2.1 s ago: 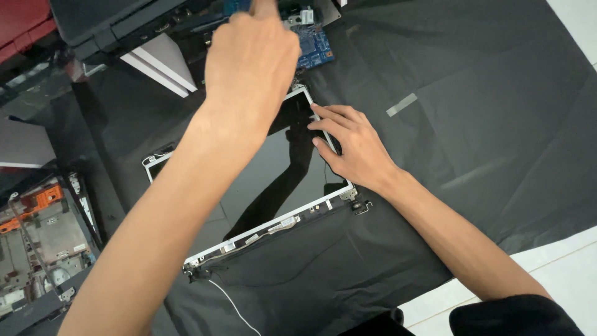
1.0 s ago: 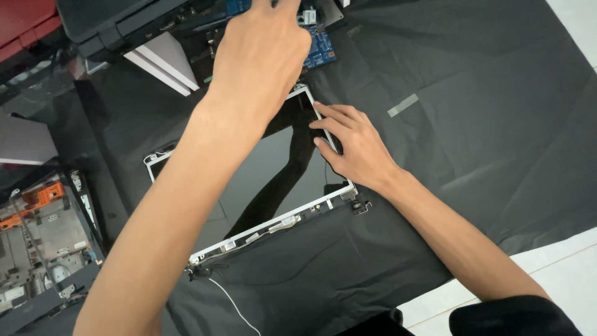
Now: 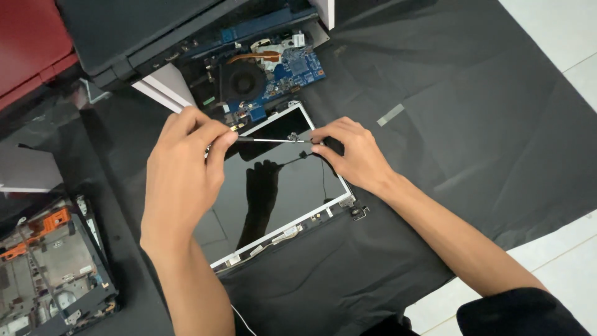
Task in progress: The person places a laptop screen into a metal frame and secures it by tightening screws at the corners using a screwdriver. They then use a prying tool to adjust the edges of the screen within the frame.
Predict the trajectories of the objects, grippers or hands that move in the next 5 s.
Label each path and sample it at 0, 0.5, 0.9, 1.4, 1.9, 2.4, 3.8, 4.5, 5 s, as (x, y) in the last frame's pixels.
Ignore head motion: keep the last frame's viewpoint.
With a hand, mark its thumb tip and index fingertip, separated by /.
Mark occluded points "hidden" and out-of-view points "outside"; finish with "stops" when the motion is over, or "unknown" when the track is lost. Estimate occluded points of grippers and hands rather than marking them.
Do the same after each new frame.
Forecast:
screwdriver with black and blue handle: (250, 139) (246, 142) (243, 144) (242, 147) (245, 151) (299, 184) hidden hidden hidden
cluster of small screws: (294, 137) (292, 141) (291, 142) (291, 145) (295, 148) (323, 196) hidden hidden hidden
left hand: (231, 134)/(229, 134) (227, 139)/(225, 137) (219, 140)/(218, 139) (219, 142)/(216, 140) (226, 142)/(214, 131) (301, 167)/(296, 155) (337, 207)/(330, 189) (339, 212)/(338, 209) (343, 209)/(334, 211)
right hand: (313, 149)/(313, 136) (313, 151)/(314, 144) (318, 150)/(314, 149) (325, 147)/(318, 148) (324, 151)/(317, 150) (336, 167)/(324, 135) (356, 214)/(317, 146) (347, 205)/(316, 148) (354, 209)/(316, 147)

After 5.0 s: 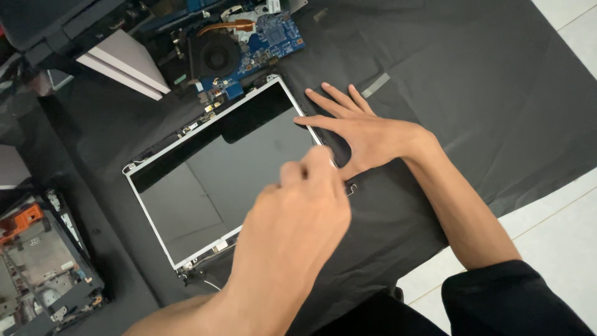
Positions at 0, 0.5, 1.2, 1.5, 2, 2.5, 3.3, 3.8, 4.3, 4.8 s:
left hand: (324, 184)/(315, 187) (315, 209)/(312, 203) (316, 196)/(311, 200) (311, 199)/(307, 195) (333, 197)/(331, 196) (313, 204)/(309, 200) (303, 204)/(304, 191) (296, 199)/(296, 201) (321, 209)/(319, 209) (90, 237)/(54, 240)
right hand: (340, 184)/(297, 120) (337, 173)/(299, 123) (340, 170)/(301, 124) (341, 172)/(302, 124) (342, 172)/(302, 126) (338, 172)/(303, 124) (332, 158)/(305, 117) (330, 166)/(304, 118) (333, 171)/(300, 118) (333, 166)/(300, 121)

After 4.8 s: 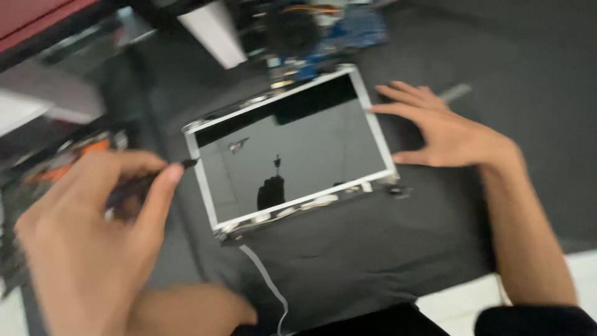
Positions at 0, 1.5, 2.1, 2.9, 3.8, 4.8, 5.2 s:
screwdriver with black and blue handle: (177, 167) (56, 176) (48, 168) (294, 138) (300, 139) (291, 124) (295, 118)
cluster of small screws: (236, 147) (92, 187) (102, 179) (329, 162) (330, 161) (354, 136) (361, 121)
left hand: (176, 172)/(148, 168) (39, 160)/(35, 162) (24, 145)/(30, 158) (292, 123)/(283, 119) (303, 126)/(291, 121) (271, 117)/(264, 113) (273, 117)/(267, 111)
right hand: (394, 163)/(371, 110) (379, 139)/(379, 113) (354, 148)/(347, 119) (347, 178)/(341, 160) (347, 172)/(341, 160) (378, 131)/(374, 135) (386, 121)/(378, 128)

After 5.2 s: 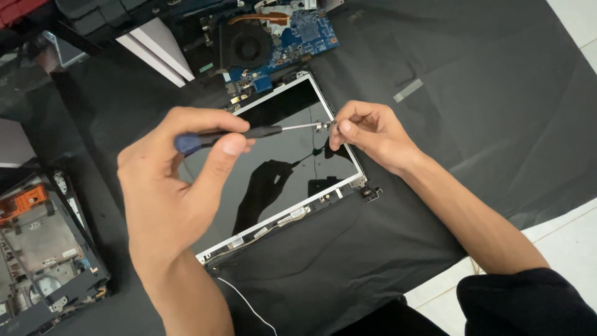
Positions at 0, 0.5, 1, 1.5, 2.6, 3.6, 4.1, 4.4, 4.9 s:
screwdriver with black and blue handle: (263, 132) (249, 141) (262, 149) (258, 147) (283, 155) (345, 185) hidden hidden hidden
cluster of small screws: (323, 126) (300, 142) (308, 157) (310, 153) (333, 160) hidden hidden hidden hidden
left hand: (241, 134)/(233, 129) (230, 135)/(224, 127) (252, 145)/(243, 137) (240, 143)/(234, 135) (275, 149)/(262, 141) (356, 194)/(352, 182) (383, 191)/(387, 182) (363, 191)/(371, 183) (370, 195)/(372, 194)
right hand: (344, 124)/(338, 131) (320, 152)/(319, 149) (319, 161)/(310, 146) (325, 154)/(323, 148) (349, 152)/(336, 130) (342, 142)/(333, 124) (334, 143)/(327, 127) stops

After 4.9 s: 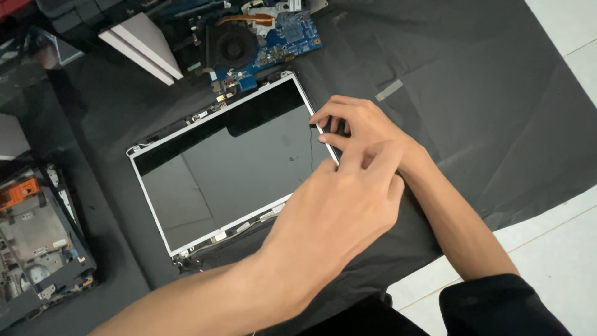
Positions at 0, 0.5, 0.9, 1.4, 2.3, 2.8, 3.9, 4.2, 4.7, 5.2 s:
screwdriver with black and blue handle: hidden hidden hidden hidden hidden hidden outside outside outside (106, 214)
long metal hinge bracket: (12, 246) (12, 246) (12, 246) (12, 246) hidden hidden outside outside outside (159, 199)
cluster of small screws: hidden hidden hidden hidden hidden hidden outside outside outside (73, 151)
left hand: (350, 187)/(352, 186) (342, 196)/(343, 188) (354, 199)/(352, 195) (356, 165)/(351, 163) (339, 157)/(338, 144) (344, 183)/(340, 177) outside (7, 286)/outside outside (152, 230)/(137, 242)
right hand: (321, 139)/(314, 122) (319, 140)/(312, 121) (314, 137)/(308, 121) (319, 135)/(312, 117) (322, 133)/(316, 118) (322, 131)/(318, 117) (296, 130)/(297, 122) (298, 132)/(298, 121) (301, 130)/(296, 119) (212, 194)/(201, 163)

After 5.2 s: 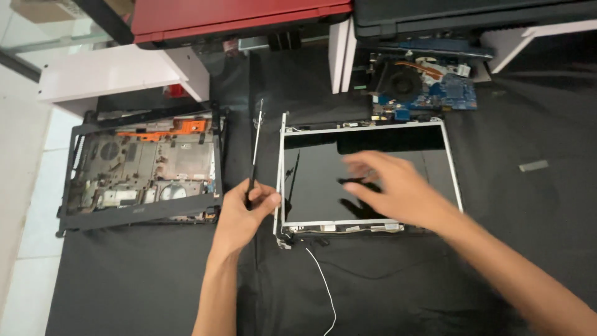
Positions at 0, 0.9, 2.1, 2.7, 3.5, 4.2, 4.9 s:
screwdriver with black and blue handle: (253, 168) (255, 167) (267, 171) (269, 169) (272, 99) (275, 102) (280, 108)
cluster of small screws: (260, 114) (259, 122) (288, 125) (286, 128) (283, 66) (291, 69) (296, 77)
left hand: (276, 196)/(263, 200) (277, 193)/(256, 198) (279, 193)/(262, 200) (280, 194)/(262, 202) (280, 126)/(269, 126) (279, 129)/(271, 125) (283, 141)/(273, 130)
right hand: (349, 188)/(347, 161) (280, 167)/(281, 169) (278, 181)/(281, 157) (279, 181)/(280, 158) (280, 182)/(281, 159) (281, 182)/(280, 160) (278, 201)/(282, 167)

